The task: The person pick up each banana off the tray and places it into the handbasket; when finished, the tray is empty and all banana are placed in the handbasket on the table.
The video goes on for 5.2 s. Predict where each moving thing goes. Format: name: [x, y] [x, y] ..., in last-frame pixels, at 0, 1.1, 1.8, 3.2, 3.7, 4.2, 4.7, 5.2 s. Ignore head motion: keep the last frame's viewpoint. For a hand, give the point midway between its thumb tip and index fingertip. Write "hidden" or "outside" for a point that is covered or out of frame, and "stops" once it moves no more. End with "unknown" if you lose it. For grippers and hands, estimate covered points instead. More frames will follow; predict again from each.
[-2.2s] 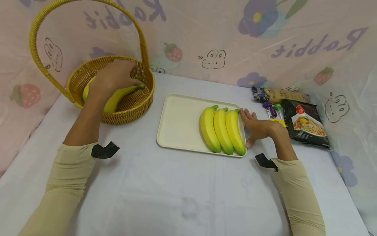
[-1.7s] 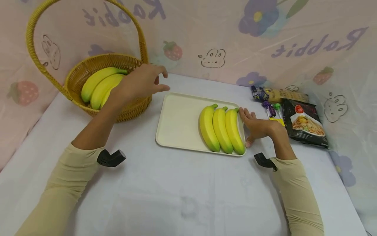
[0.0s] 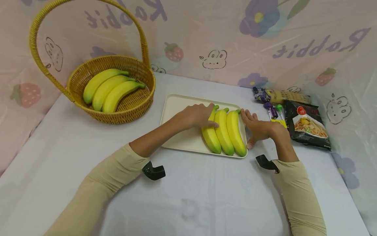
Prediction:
yellow banana with green tips: [208, 130] [205, 130] [200, 114] [184, 93] [175, 87] [163, 80] [141, 70] [113, 62]
left hand: [217, 116] [215, 116] [215, 103] [194, 86] [184, 79] [174, 73] [153, 63] [123, 55]

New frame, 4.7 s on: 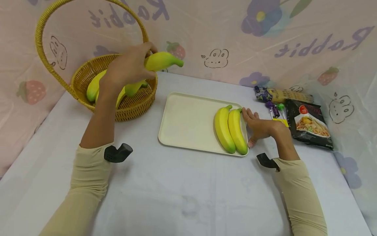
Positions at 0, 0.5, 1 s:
yellow banana with green tips: [143, 68] [116, 60] [103, 65]
left hand: [155, 62] [126, 54] [110, 60]

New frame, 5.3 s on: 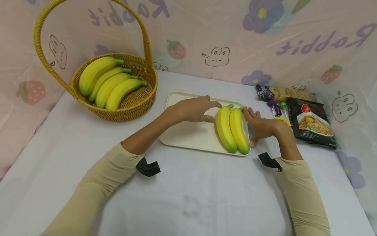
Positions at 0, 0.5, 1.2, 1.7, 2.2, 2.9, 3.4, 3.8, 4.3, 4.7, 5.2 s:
yellow banana with green tips: [223, 128] [223, 128] [220, 128] [220, 128] [218, 127] [214, 110] [210, 99] [205, 92] [203, 88] [198, 85] [195, 84]
left hand: [221, 115] [226, 128] [226, 132] [225, 132] [221, 134] [224, 115] [219, 104] [214, 96] [207, 86] [203, 83] [199, 83]

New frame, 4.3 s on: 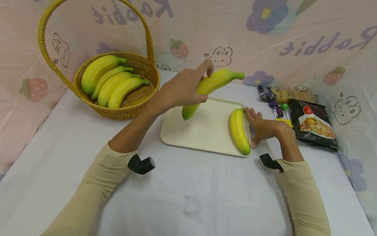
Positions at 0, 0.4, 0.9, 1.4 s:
yellow banana with green tips: [205, 88] [200, 84] [197, 83] [178, 70]
left hand: [209, 86] [205, 83] [202, 82] [184, 67]

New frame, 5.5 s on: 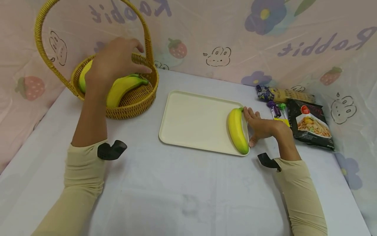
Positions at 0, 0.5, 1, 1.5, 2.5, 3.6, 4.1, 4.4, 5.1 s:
yellow banana with green tips: [236, 130] [236, 130] [236, 130] [236, 130] [224, 122] [208, 108] [203, 104] [188, 89] [144, 65]
left hand: [145, 60] [193, 70] [227, 91] [238, 131] [230, 133] [215, 110] [212, 103] [196, 88] [151, 62]

